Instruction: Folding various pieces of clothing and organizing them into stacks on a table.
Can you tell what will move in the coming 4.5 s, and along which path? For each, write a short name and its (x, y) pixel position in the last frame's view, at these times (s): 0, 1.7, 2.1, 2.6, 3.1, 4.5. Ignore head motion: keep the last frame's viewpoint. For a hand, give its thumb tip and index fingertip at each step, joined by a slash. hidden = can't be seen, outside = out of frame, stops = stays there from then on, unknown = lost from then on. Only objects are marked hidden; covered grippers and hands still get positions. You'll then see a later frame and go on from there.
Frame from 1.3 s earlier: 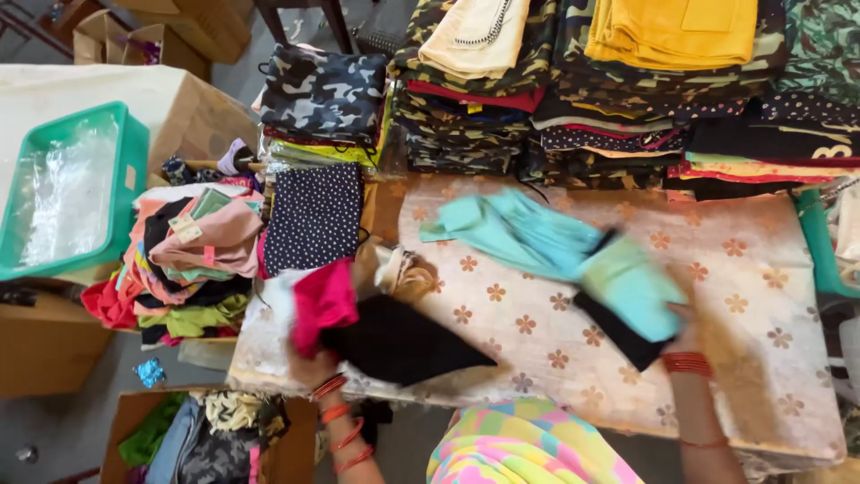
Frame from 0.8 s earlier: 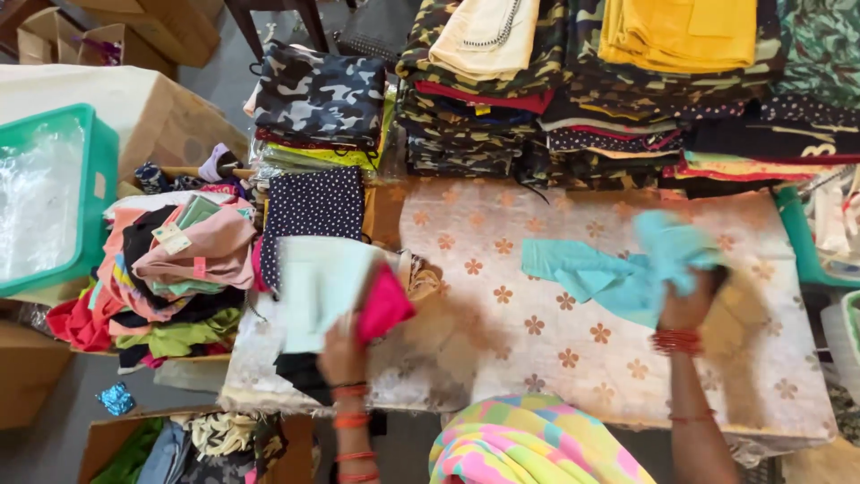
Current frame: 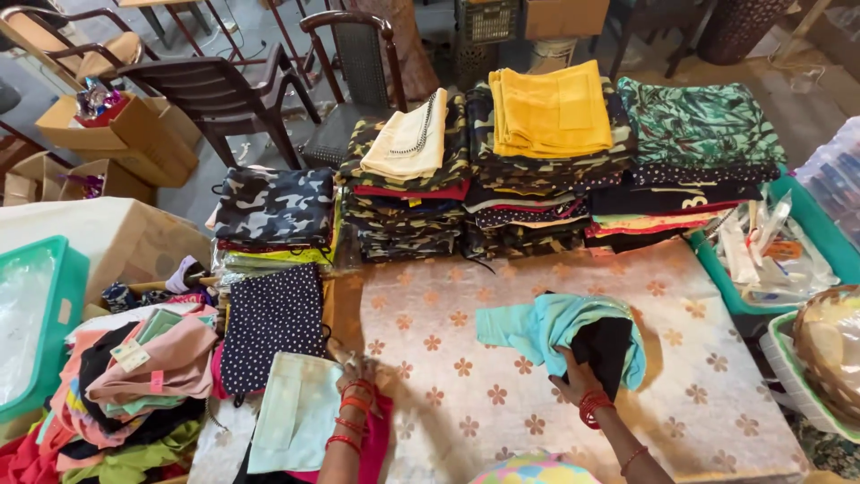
turquoise long-sleeved top: (558, 327) (689, 319) (673, 320) (659, 296) (583, 327) (514, 339)
black elastic-waist pants: (605, 350) (482, 400) outside (275, 425) (283, 398) (283, 398)
left hand: (375, 392)/(368, 360) (458, 386)/(451, 399) outside (282, 374)/(244, 360) (492, 406)/(473, 364) (351, 282)/(357, 284)
right hand: (550, 378)/(558, 346) (817, 341)/(795, 324) (785, 336)/(757, 313) (780, 315)/(746, 284) (720, 315)/(692, 307) (691, 348)/(707, 342)

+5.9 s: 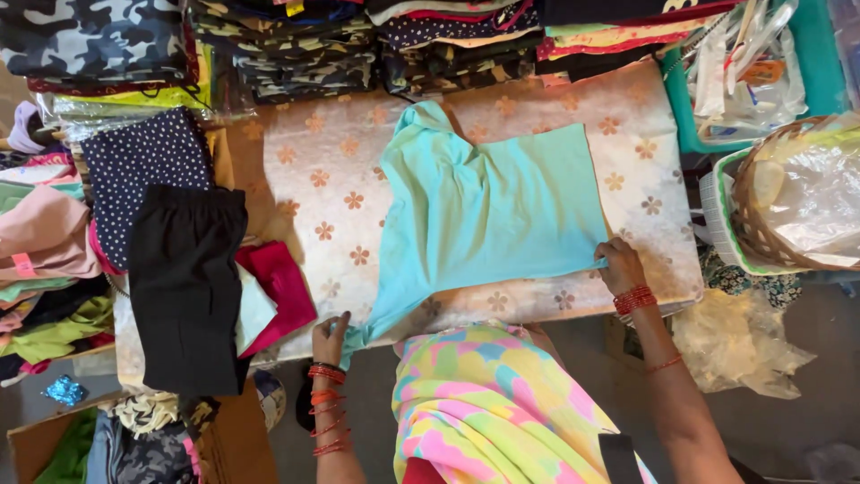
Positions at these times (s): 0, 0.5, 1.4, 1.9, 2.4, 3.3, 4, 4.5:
turquoise long-sleeved top: (484, 212) (484, 225) (478, 242) (475, 249) (466, 234) (475, 217) (461, 215) (462, 229)
left hand: (344, 312)/(348, 327) (362, 270)/(354, 265) (376, 133)/(370, 132) (351, 145)/(339, 130) (355, 163)/(346, 159) (376, 272)/(364, 276) (387, 291)/(357, 270) (375, 317)/(369, 294)
right hand: (599, 263)/(599, 257) (613, 245)/(602, 237) (559, 195)/(561, 150) (555, 196)/(567, 165) (569, 161)/(579, 157) (593, 240)/(611, 231) (579, 256)/(591, 249) (584, 278)/(598, 263)

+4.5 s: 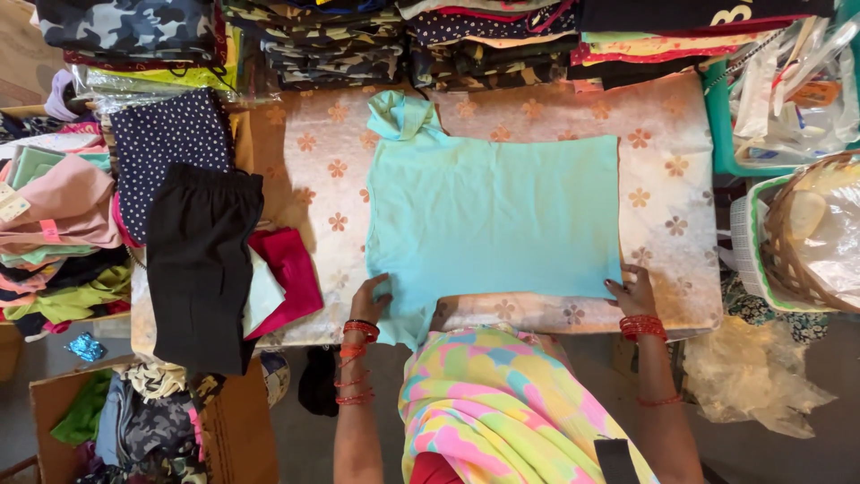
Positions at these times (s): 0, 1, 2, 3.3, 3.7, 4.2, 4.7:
left hand: (391, 298)/(387, 274) (470, 198)/(467, 169) (448, 205)/(427, 174) (429, 278)/(413, 251) (413, 275)/(387, 247) (435, 197)/(425, 167) (388, 185)/(376, 158)
right hand: (607, 281)/(623, 267) (473, 215)/(477, 180) (507, 223)/(531, 189) (536, 281)/(548, 245) (565, 267)/(595, 240) (494, 213)/(495, 179) (592, 180)/(616, 151)

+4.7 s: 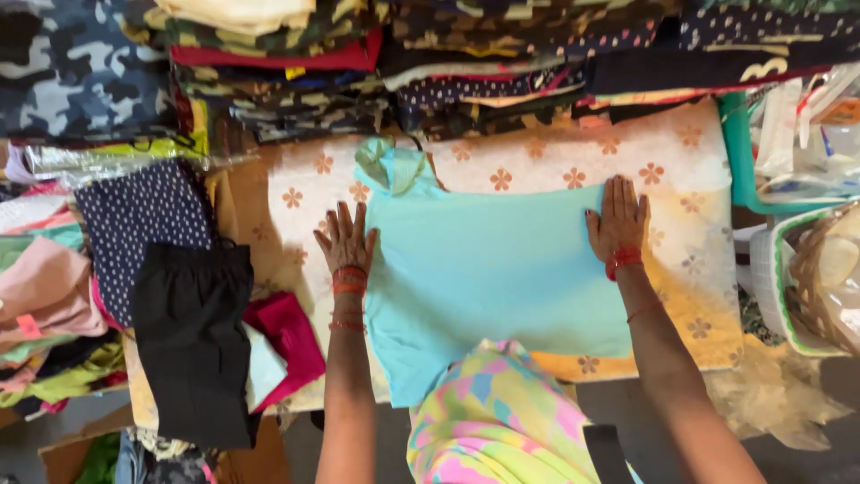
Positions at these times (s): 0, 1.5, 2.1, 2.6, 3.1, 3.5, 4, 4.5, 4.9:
turquoise long-sleeved top: (490, 272) (492, 253) (483, 271) (484, 269) (491, 248) (486, 243) (486, 247) stops
left hand: (375, 230)/(359, 203) (434, 396)/(417, 387) outside/(364, 428) (334, 222)/(318, 189) (376, 290)/(364, 283) (376, 302)/(368, 300) (372, 309)/(363, 302) (368, 320)/(361, 306) (412, 318)/(396, 295)
right hand: (589, 210)/(612, 178) (602, 336)/(604, 325) (617, 334)/(610, 325) (608, 274)/(606, 262) (615, 286)/(628, 270) (617, 274)/(625, 267) (617, 281)/(640, 266) (621, 289)/(635, 279) (569, 296)/(590, 275)

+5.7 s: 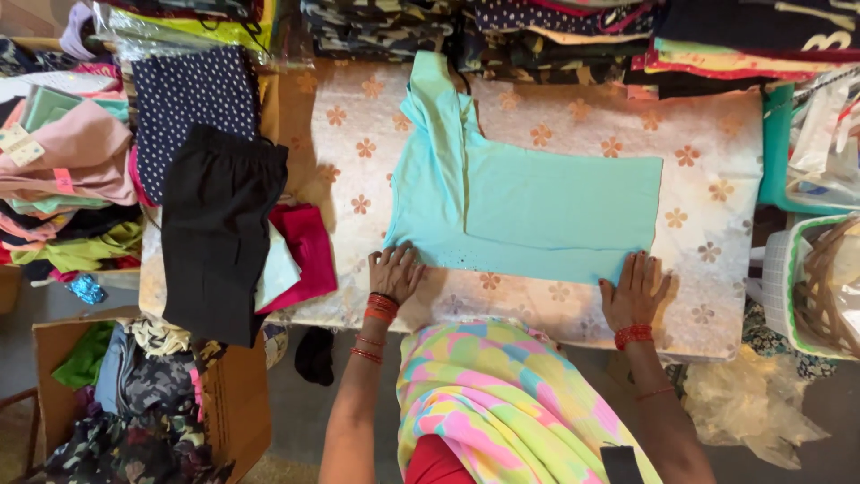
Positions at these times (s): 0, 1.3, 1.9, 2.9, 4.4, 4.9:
left hand: (423, 266)/(415, 246) (431, 234)/(419, 228) (415, 216)/(420, 213) (433, 241)/(441, 228) (432, 230)/(434, 203) (436, 233)/(435, 206)
right hand: (603, 279)/(633, 253) (492, 125)/(496, 97) (608, 189)/(609, 178) (614, 260)/(602, 250) (582, 251)/(611, 225) (586, 253)/(615, 228)

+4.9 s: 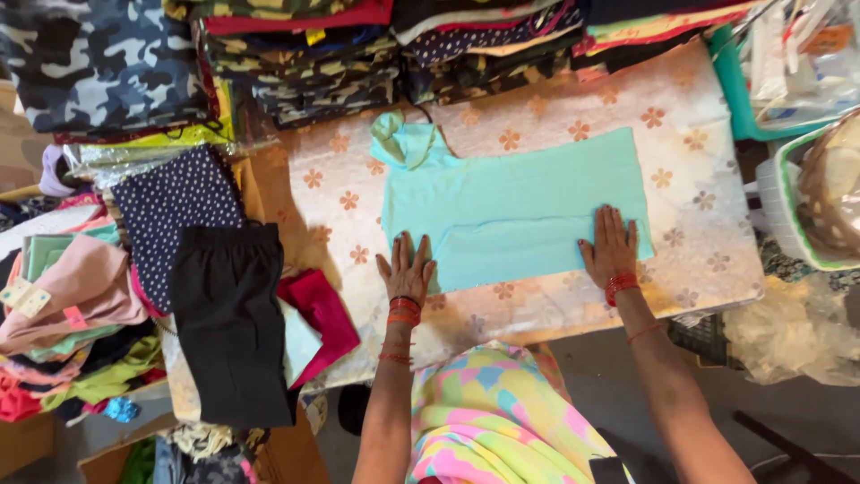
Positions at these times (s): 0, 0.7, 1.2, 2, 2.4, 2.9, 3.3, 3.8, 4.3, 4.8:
left hand: (432, 261)/(424, 235) (404, 172)/(391, 158) (405, 167)/(393, 165) (387, 227)/(395, 216) (391, 214)/(390, 212) (400, 204)/(402, 211) (387, 207)/(386, 212) (390, 205)/(391, 213) (418, 217)/(412, 190) (420, 218)/(413, 190)
right hand: (581, 239)/(601, 207) (615, 140)/(608, 114) (620, 142)/(622, 133) (634, 200)/(622, 196) (568, 171)/(546, 168) (392, 133)/(372, 136) (441, 185)/(447, 174) (535, 245)/(528, 234) (575, 181)/(580, 150) (581, 165)/(587, 133)

